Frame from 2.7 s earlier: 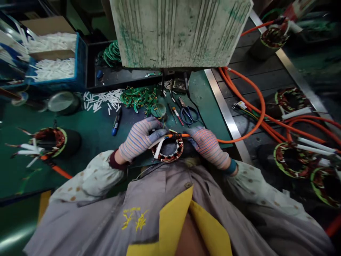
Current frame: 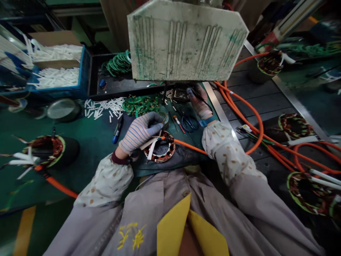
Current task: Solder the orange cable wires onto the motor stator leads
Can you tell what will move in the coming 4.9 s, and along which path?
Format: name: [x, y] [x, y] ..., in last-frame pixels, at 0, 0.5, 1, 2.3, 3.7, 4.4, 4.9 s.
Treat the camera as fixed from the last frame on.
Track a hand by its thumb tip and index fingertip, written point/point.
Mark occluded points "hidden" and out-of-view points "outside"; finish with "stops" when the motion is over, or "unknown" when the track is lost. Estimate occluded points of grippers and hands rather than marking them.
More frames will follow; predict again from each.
black corded soldering iron: [197, 95] [183, 138] [191, 149] [197, 147] [180, 136] [192, 152] [196, 149]
left hand: [165, 125]/[161, 125] [166, 123]/[162, 125] [159, 125]/[157, 124] stops
right hand: [185, 89]/[185, 89] [171, 129]/[164, 120] [177, 137]/[172, 135] [185, 141]/[179, 141] [170, 127]/[164, 122] [173, 147]/[171, 145] [180, 143]/[174, 142]

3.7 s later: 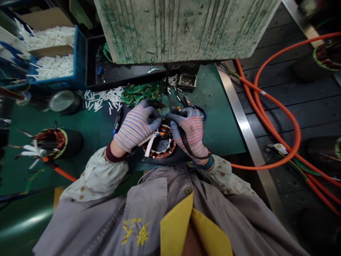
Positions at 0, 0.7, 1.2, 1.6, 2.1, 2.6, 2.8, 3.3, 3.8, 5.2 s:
black corded soldering iron: [181, 132] [192, 153] [195, 152] [195, 152] [178, 130] [192, 154] [192, 153] [193, 145] [191, 147] [192, 151]
right hand: [170, 120]/[164, 115] [173, 144]/[172, 140] [180, 140]/[174, 138] [179, 141]/[174, 138] [171, 121]/[165, 113] [176, 143]/[172, 141] [176, 141]/[171, 140] [178, 132]/[172, 128] [176, 132]/[170, 130] [178, 139]/[172, 137]

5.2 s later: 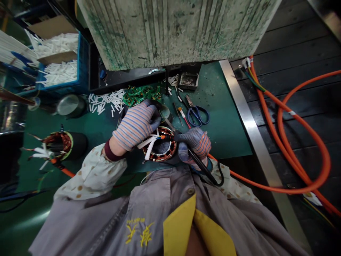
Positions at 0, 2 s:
black corded soldering iron: [192, 154] [206, 76]
right hand: [178, 142]/[172, 140] [190, 106]/[190, 98]

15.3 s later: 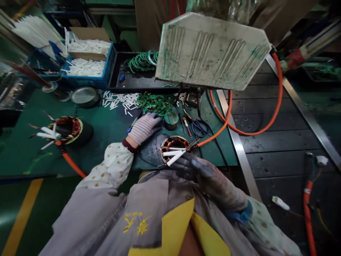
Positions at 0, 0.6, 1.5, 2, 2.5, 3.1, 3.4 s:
left hand: [157, 124]/[159, 121] [168, 110]/[167, 109] [186, 143]/[177, 141] [187, 139]/[183, 137] [183, 142]/[177, 139] [186, 125]/[180, 130] [183, 125]/[177, 122]
right hand: [189, 162]/[175, 157] [171, 119]/[175, 118] [205, 142]/[204, 140] [195, 150]/[188, 143] [189, 139]/[184, 140] [186, 137]/[184, 141] [185, 134]/[183, 138]

